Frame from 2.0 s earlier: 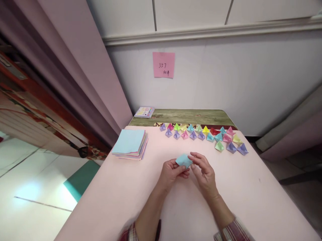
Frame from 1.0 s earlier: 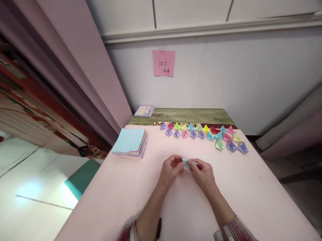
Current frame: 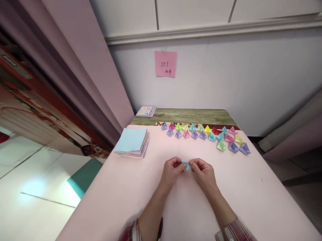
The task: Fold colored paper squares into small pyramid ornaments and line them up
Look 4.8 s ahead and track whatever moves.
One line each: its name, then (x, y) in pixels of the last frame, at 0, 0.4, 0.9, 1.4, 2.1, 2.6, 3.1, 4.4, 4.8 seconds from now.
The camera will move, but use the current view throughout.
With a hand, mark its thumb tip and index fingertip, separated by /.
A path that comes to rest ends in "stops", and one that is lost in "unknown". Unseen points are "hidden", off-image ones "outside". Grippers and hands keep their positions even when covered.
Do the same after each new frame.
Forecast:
light blue folded paper ornament: (187, 165) (186, 161) (183, 160) (186, 161) (189, 166) (187, 165) (187, 166) (185, 159) (186, 163)
left hand: (187, 164)/(184, 167) (189, 164)/(187, 166) (188, 163)/(186, 164) (189, 166)/(188, 161) (186, 164)/(186, 168) (189, 167)/(184, 161) (191, 169)/(188, 173) (186, 162)/(190, 163) (191, 168)/(190, 168)
right hand: (191, 162)/(190, 166) (190, 163)/(189, 165) (190, 166)/(187, 158) (190, 164)/(189, 164) (192, 164)/(192, 169) (188, 166)/(189, 162) (190, 165)/(191, 169) (193, 168)/(186, 164) (189, 166)/(187, 159)

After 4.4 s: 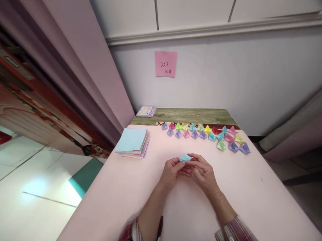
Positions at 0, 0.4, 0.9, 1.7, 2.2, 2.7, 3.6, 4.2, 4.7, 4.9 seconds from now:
light blue folded paper ornament: (185, 159) (186, 162) (188, 162) (188, 168) (189, 170) (188, 168) (189, 169) (189, 169) (189, 170) (190, 172)
left hand: (186, 162)/(189, 163) (191, 167)/(190, 167) (189, 165)/(186, 162) (184, 160)/(183, 168) (189, 170)/(187, 168) (182, 167)/(184, 168) (185, 169)/(186, 171) (185, 171)/(188, 170) (183, 171)/(189, 170) (184, 172)/(190, 173)
right hand: (193, 167)/(186, 163) (189, 165)/(186, 159) (189, 163)/(187, 162) (199, 157)/(194, 158) (192, 169)/(192, 166) (194, 167)/(193, 168) (194, 170)/(192, 170) (193, 170)/(191, 170) (194, 171)/(190, 170) (195, 172)/(192, 173)

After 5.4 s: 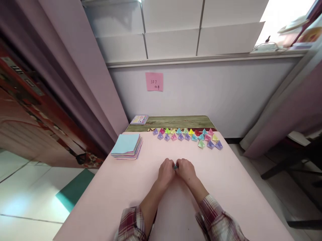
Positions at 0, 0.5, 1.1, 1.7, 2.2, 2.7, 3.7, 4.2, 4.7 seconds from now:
light blue folded paper ornament: (175, 167) (176, 166) (174, 166) (175, 162) (192, 142) (193, 144) stops
left hand: (172, 168)/(174, 168) (173, 167)/(174, 168) (171, 166)/(174, 170) (171, 159)/(173, 163) (166, 170)/(169, 173) (166, 170)/(169, 173) (146, 156)/(145, 152) (134, 157)/(130, 150) (131, 155)/(129, 150)
right hand: (178, 166)/(178, 167) (179, 165)/(177, 165) (177, 165)/(176, 166) (175, 162)/(175, 165) (195, 142)/(195, 145) (203, 140)/(204, 146) (180, 169)/(180, 172) stops

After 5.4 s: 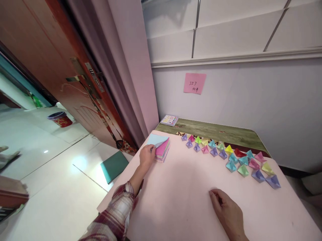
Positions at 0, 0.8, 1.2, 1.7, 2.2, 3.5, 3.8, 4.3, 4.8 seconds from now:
light blue paper square: (157, 141) (198, 183) (196, 185) (198, 178) (198, 178) (197, 174) (205, 193) (215, 185) (203, 182)
left hand: (155, 148)/(156, 148) (182, 185)/(189, 185) (181, 188)/(191, 181) (186, 179)/(187, 174) (197, 190)/(203, 189) (198, 173)/(198, 176) (207, 186)/(208, 186) (197, 176)/(197, 186) (206, 178)/(207, 182)
right hand: (212, 193)/(211, 193) (214, 196)/(212, 183) (215, 196)/(207, 187) (211, 188)/(213, 192) (208, 181)/(212, 174) (224, 183)/(225, 173) (219, 182)/(208, 184) (224, 186)/(221, 188) (220, 201)/(214, 190)

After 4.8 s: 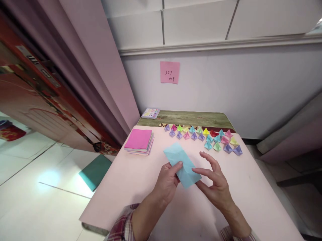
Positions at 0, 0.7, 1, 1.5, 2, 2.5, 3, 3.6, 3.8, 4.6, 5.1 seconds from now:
light blue paper square: (182, 165) (183, 158) (185, 164) (189, 174) (190, 174) (191, 176) (187, 174) (187, 169) (189, 173) (189, 176) (190, 176)
left hand: (184, 161)/(186, 164) (192, 168)/(191, 164) (191, 170)/(189, 164) (192, 178)/(191, 167) (187, 176)/(186, 156) (190, 179)/(191, 162) (187, 174)/(189, 170) (184, 167)/(187, 169) (185, 169)/(190, 172) (185, 171)/(189, 173) (186, 171)/(189, 175)
right hand: (198, 177)/(192, 169) (195, 170)/(199, 174) (195, 168)/(195, 161) (196, 173)/(195, 161) (195, 175)/(194, 160) (193, 176)/(192, 162) (195, 170)/(195, 169) (197, 164)/(190, 165) (194, 165)/(188, 166) (193, 168)/(189, 169) (193, 168)/(189, 168)

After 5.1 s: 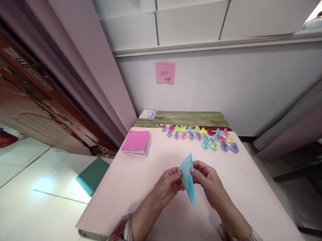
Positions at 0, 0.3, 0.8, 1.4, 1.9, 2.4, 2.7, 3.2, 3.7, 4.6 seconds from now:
light blue paper square: (187, 177) (187, 176) (181, 178) (181, 182) (181, 175) (185, 174) (187, 177) (188, 180) stops
left hand: (183, 171)/(186, 175) (185, 171)/(184, 176) (177, 163)/(179, 168) (180, 170)/(181, 169) (182, 166)/(181, 163) (183, 183)/(186, 172) (184, 184)/(186, 176) (184, 178)/(186, 181) (190, 182)/(187, 176) (187, 176)/(184, 177)
right hand: (190, 169)/(186, 168) (186, 175)/(185, 170) (191, 171)/(185, 169) (193, 178)/(182, 173) (185, 169)/(186, 167) (190, 170)/(189, 169) (195, 179)/(192, 172) (194, 180)/(194, 179) (194, 175)/(195, 179) (193, 177)/(196, 181)

